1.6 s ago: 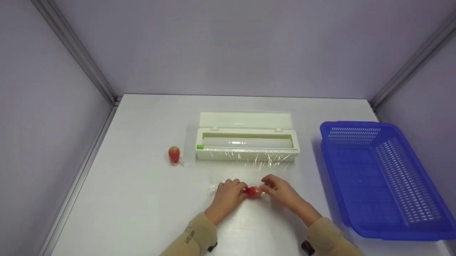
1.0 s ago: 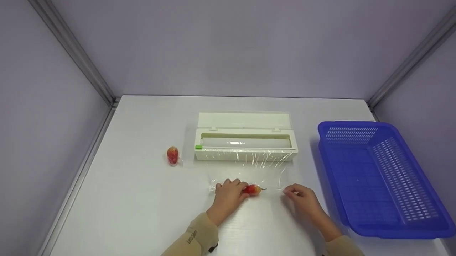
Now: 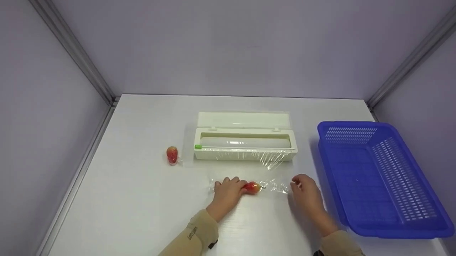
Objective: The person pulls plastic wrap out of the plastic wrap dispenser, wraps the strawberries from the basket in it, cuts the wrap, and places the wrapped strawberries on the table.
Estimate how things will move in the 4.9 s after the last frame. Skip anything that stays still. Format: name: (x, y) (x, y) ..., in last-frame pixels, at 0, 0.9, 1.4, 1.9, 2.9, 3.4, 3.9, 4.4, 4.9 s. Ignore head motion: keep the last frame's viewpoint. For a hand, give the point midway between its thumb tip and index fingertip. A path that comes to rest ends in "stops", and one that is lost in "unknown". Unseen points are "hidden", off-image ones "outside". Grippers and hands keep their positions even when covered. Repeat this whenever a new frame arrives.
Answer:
red and yellow strawberry: (252, 188) (249, 184) (250, 180) (249, 174) stops
clear plastic wrap sheet: (251, 173) (248, 170) (246, 170) (245, 167) (243, 165) (246, 165) stops
left hand: (248, 186) (244, 184) (216, 182) (210, 171) (224, 168) (248, 169) stops
right hand: (290, 182) (257, 182) (255, 178) (254, 173) (254, 168) (255, 169) (276, 180) (285, 169) (280, 174)

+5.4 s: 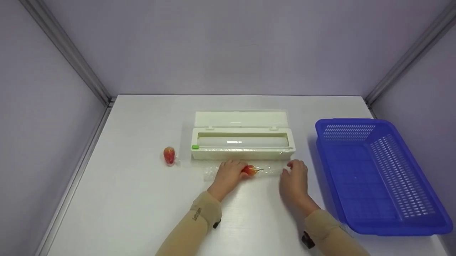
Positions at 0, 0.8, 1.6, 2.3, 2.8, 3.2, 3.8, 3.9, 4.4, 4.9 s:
clear plastic wrap sheet: (246, 166) (244, 164) (238, 165) (235, 163) (228, 164) stops
left hand: (249, 169) (232, 169) (212, 166) (198, 144) (204, 147) (203, 147) (199, 148) (200, 148) stops
right hand: (282, 168) (253, 169) (249, 169) (249, 166) (245, 160) (213, 143) (197, 147) (199, 148) (220, 148) (269, 148)

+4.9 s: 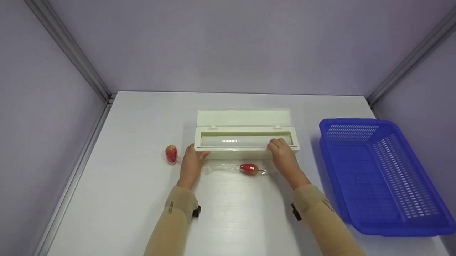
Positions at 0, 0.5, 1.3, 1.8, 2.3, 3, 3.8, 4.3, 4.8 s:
red and yellow strawberry: (249, 169) (249, 169) (249, 169) (246, 167) (247, 171) (249, 186) (248, 185) (247, 177) (247, 174)
clear plastic wrap sheet: (244, 166) (244, 166) (244, 166) (245, 164) (248, 167) (251, 179) (250, 181) (251, 178) (252, 177)
left hand: (206, 147) (206, 147) (206, 147) (205, 147) (202, 147) (245, 185) (243, 181) (242, 176) (238, 171)
right hand: (273, 147) (293, 147) (281, 151) (247, 168) (248, 169) (250, 179) (249, 182) (250, 174) (250, 166)

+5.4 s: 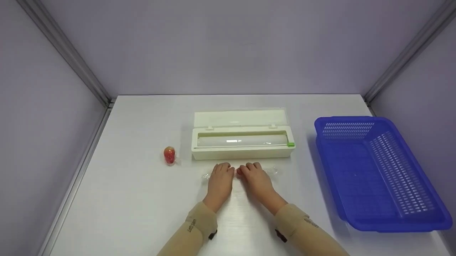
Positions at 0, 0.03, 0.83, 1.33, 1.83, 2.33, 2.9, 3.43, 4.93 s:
red and yellow strawberry: (242, 172) (241, 172) (239, 172) (235, 175) (238, 177) (238, 185) (239, 185) (235, 190) (175, 183)
clear plastic wrap sheet: (239, 173) (239, 173) (240, 174) (237, 176) (240, 176) (238, 184) (239, 185) (235, 190) (175, 182)
left hand: (233, 170) (233, 169) (236, 169) (240, 170) (238, 173) (240, 180) (238, 182) (235, 191) (171, 178)
right hand: (242, 170) (241, 170) (239, 171) (239, 175) (244, 176) (242, 175) (241, 179) (234, 182) (178, 175)

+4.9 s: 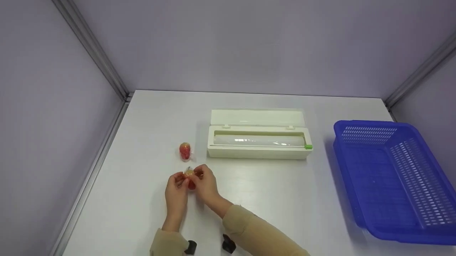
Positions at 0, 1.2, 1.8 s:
red and yellow strawberry: (190, 179) (182, 176) (182, 175)
clear plastic wrap sheet: (190, 178) (182, 174) (182, 173)
left hand: (186, 174) (182, 168) (180, 166)

